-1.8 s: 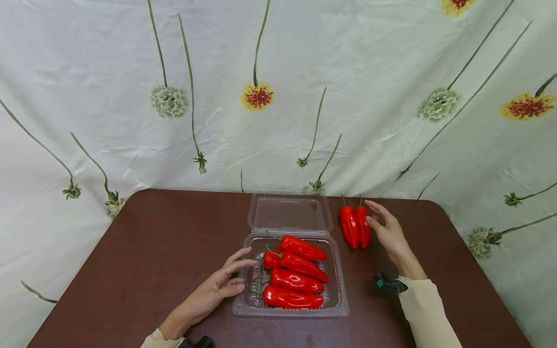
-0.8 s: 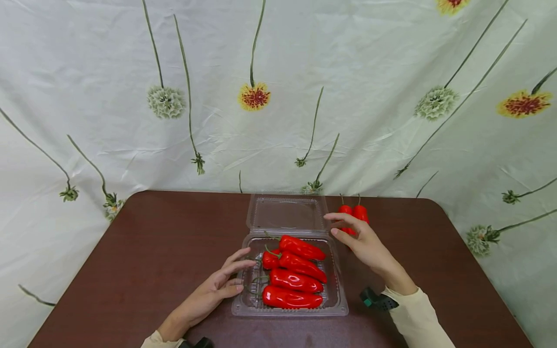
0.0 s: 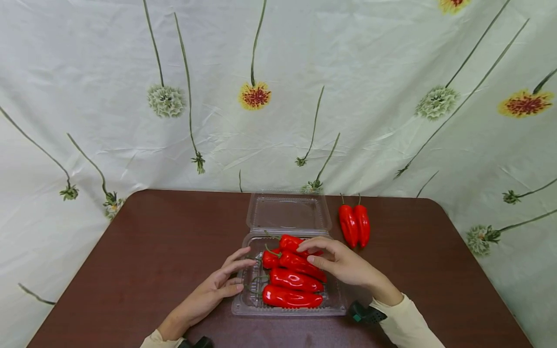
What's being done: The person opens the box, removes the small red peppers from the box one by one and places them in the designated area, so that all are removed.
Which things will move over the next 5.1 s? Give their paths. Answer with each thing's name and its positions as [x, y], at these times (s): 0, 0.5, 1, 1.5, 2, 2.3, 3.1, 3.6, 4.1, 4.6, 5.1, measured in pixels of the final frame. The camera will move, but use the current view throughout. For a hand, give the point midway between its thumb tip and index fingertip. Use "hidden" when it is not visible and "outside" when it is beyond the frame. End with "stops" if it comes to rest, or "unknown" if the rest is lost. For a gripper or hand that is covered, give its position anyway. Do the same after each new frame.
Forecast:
small red pepper: [300, 264] [300, 264] [300, 264] [301, 266] [299, 267] [300, 269] [301, 274] [306, 267] [316, 253] [326, 242] [337, 229]
right hand: [292, 256] [288, 263] [287, 271] [287, 274] [287, 278] [287, 277] [287, 281] [292, 272] [300, 260] [309, 248] [318, 230]

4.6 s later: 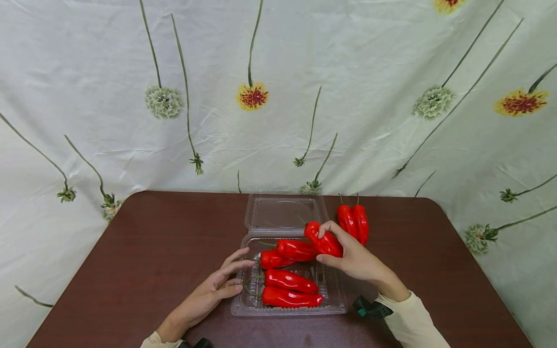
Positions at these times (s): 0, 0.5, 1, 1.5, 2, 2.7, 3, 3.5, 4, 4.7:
small red pepper: [325, 242] [335, 228] [363, 219] [369, 218] [376, 216] [381, 221] [380, 222] [379, 225] [375, 226] [374, 225]
right hand: [307, 248] [317, 230] [343, 208] [354, 203] [359, 201] [368, 207] [366, 210] [363, 215] stops

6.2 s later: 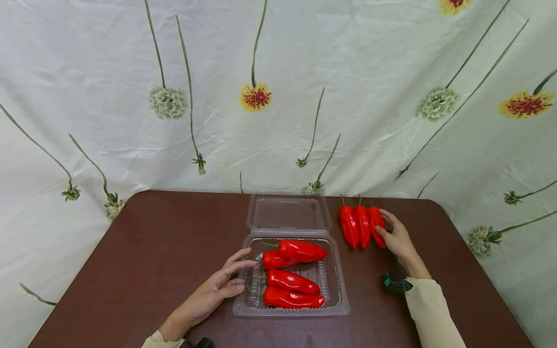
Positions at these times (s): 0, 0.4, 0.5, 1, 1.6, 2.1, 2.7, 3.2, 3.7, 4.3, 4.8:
right hand: [366, 217] [366, 216] [367, 217] [368, 218] [369, 217] [365, 212] [322, 226] [288, 272] [278, 282] [276, 283] [275, 279]

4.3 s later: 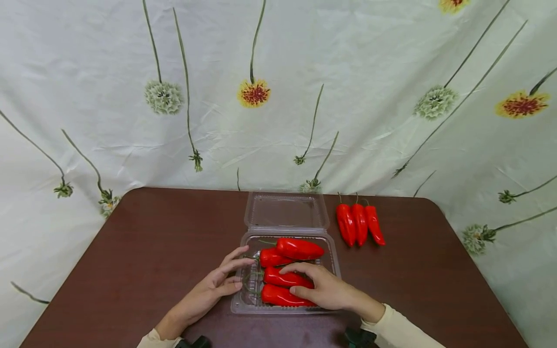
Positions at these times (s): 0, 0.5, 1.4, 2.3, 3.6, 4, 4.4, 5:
small red pepper: [289, 279] [288, 280] [295, 262] [338, 223] [396, 215] [396, 220] [396, 221] [391, 223]
right hand: [274, 281] [273, 277] [282, 256] [323, 217] [381, 205] [382, 209] [382, 210] [379, 213]

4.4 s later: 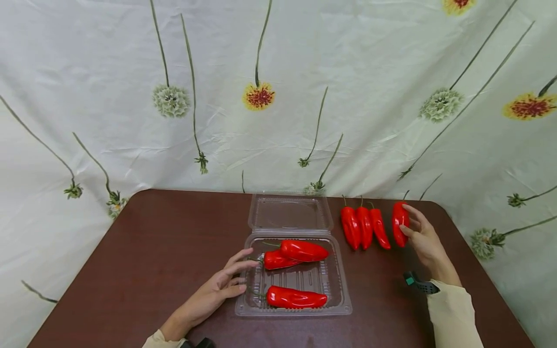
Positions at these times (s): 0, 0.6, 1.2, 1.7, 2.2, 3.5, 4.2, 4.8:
small red pepper: [401, 224] [397, 225] [396, 228] [392, 229] stops
right hand: [388, 213] [384, 216] [383, 221] [379, 221] [382, 222] [387, 216] [365, 209] [327, 228]

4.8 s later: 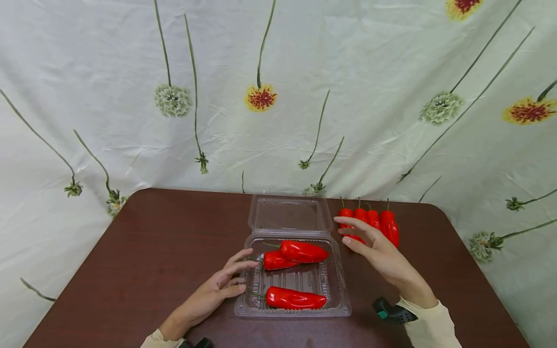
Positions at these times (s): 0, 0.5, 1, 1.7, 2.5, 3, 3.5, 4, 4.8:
small red pepper: [296, 299] [296, 299] [296, 299] [296, 299] [294, 301] [295, 297] [299, 291] [301, 287] [309, 273]
right hand: [327, 229] [303, 252] [286, 272] [276, 284] [275, 286] [274, 288] [275, 277] [277, 276] [289, 261]

